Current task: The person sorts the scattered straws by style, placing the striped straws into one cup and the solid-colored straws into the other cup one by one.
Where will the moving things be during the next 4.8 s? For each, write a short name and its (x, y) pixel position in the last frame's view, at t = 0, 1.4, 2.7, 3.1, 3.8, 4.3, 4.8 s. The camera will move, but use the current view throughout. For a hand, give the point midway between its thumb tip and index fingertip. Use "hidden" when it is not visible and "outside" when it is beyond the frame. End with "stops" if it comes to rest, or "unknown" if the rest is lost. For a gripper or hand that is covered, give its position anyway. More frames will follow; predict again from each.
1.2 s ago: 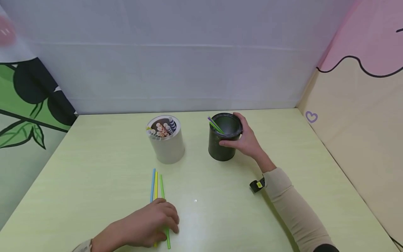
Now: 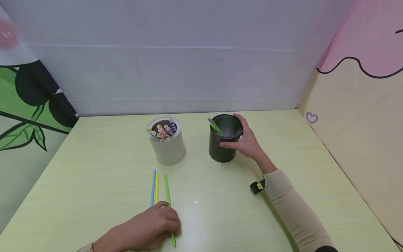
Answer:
green straw: (170, 210) (171, 195) (169, 177) (174, 168) (190, 143) (207, 127) (213, 119)
left hand: (168, 232) (171, 221) (166, 196) (167, 183) (177, 146) (194, 124) (203, 111)

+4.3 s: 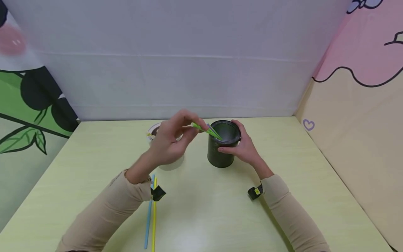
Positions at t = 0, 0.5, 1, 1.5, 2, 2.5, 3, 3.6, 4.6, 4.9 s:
green straw: (205, 131) (211, 124) (214, 126) (215, 130) (216, 132) (216, 133) (214, 137) stops
left hand: (193, 128) (201, 116) (206, 117) (208, 124) (208, 129) (207, 130) (201, 130) (188, 141) (159, 193) (156, 218)

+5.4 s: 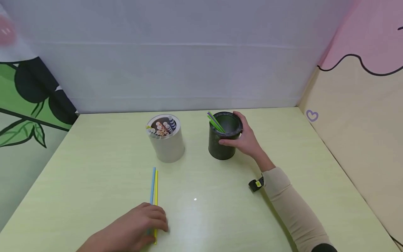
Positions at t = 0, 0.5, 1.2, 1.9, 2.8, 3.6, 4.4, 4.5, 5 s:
yellow straw: (156, 207) (157, 207) (161, 205) (164, 195) (180, 175) (184, 144) (209, 117) stops
left hand: (158, 234) (156, 236) (160, 233) (164, 223) (169, 206) (168, 153) (193, 108) (196, 105) (198, 108)

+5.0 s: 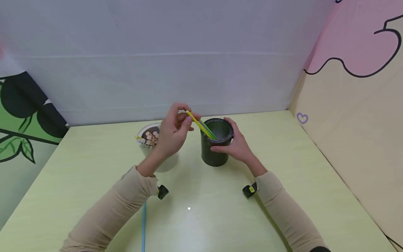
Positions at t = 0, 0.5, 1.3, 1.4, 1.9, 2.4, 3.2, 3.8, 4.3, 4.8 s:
left hand: (187, 115) (188, 120) (194, 122) (195, 122) (193, 130) (181, 147) (153, 191) (145, 237) outside outside

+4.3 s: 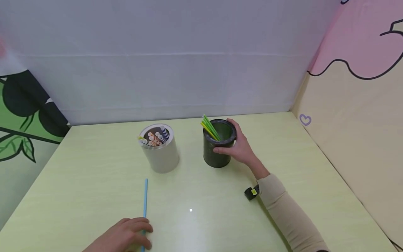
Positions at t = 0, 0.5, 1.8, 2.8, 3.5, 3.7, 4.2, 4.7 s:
light blue straw: (145, 216) (142, 216) (158, 199) (184, 164) (189, 144) (184, 135) (193, 117) (199, 120)
left hand: outside outside (160, 241) (177, 201) (178, 164) (171, 139) (171, 103) (181, 105)

